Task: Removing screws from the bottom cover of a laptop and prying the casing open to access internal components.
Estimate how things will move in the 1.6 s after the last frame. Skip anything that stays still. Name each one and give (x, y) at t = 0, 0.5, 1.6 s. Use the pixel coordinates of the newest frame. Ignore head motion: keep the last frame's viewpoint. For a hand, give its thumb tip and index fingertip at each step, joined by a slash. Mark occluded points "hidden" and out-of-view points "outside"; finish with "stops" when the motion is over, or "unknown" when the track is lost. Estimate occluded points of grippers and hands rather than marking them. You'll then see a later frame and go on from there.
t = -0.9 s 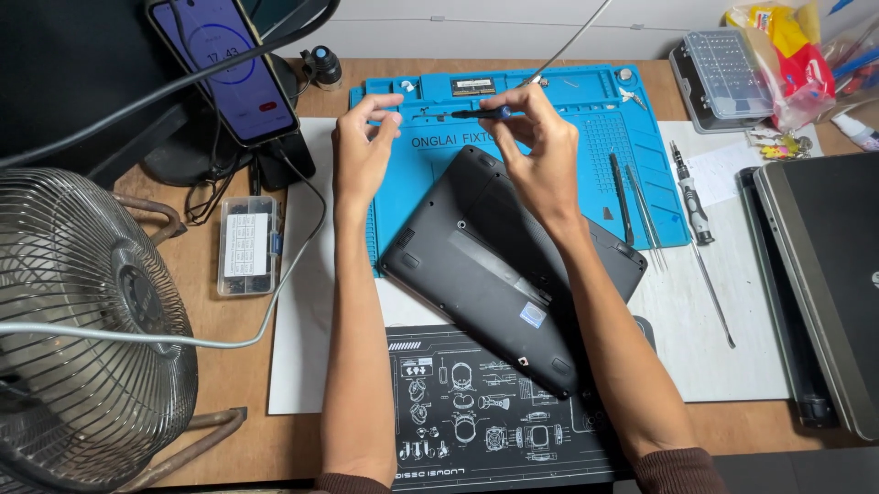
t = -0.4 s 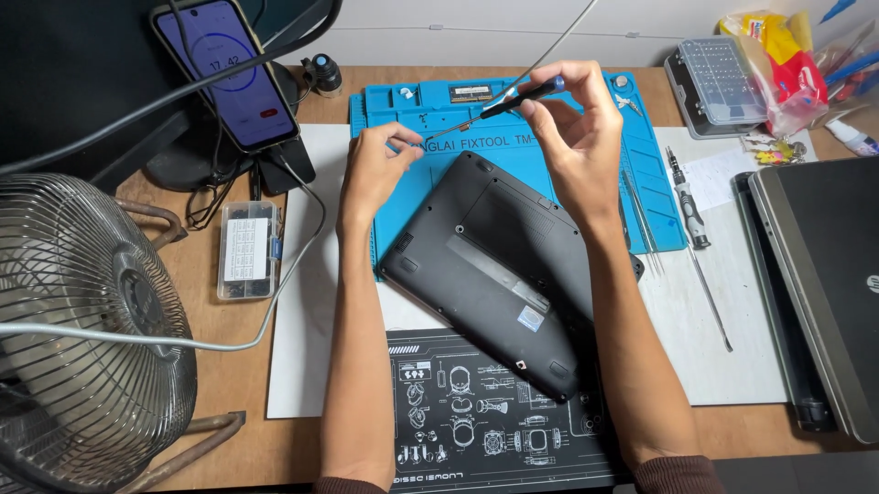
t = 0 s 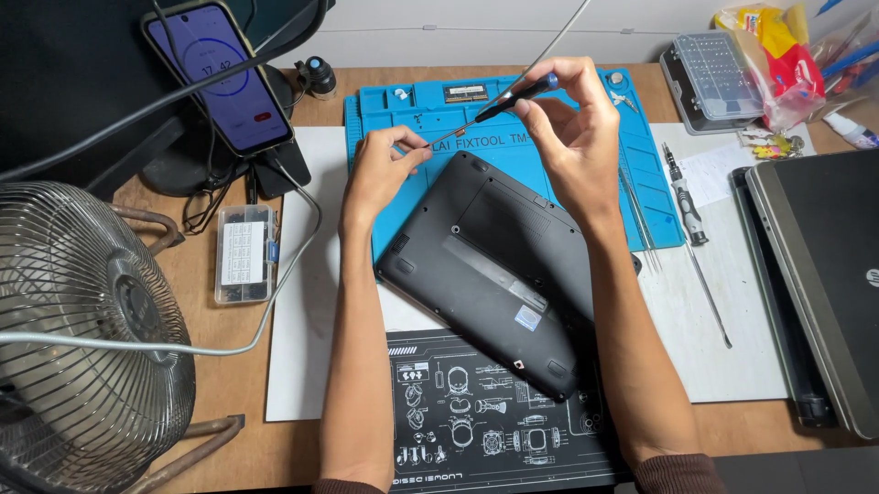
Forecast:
black precision screwdriver with blue cap: (494, 110) (520, 99) (573, 93)
left hand: (431, 151)/(429, 154) (433, 139)/(435, 146) (447, 135)/(457, 125)
right hand: (517, 97)/(528, 85) (563, 79)/(581, 59) (611, 60)/(679, 34)

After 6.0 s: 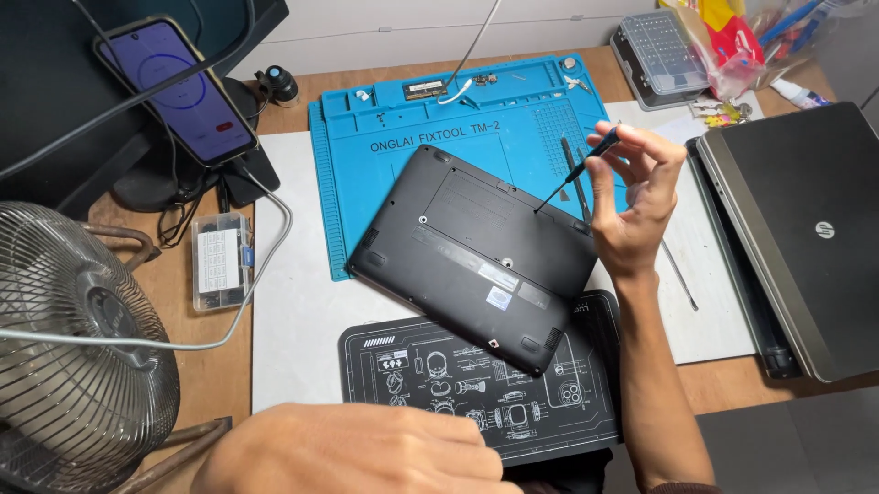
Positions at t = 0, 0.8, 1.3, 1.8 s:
black precision screwdriver with blue cap: (577, 170) (552, 162) (577, 152) (575, 160)
left hand: outside (528, 200)/(510, 180) (567, 167)/(578, 166) (581, 179)/(575, 167)
right hand: (594, 159)/(624, 137) (572, 135)/(584, 119) (614, 133)/(625, 126) (605, 124)/(588, 123)

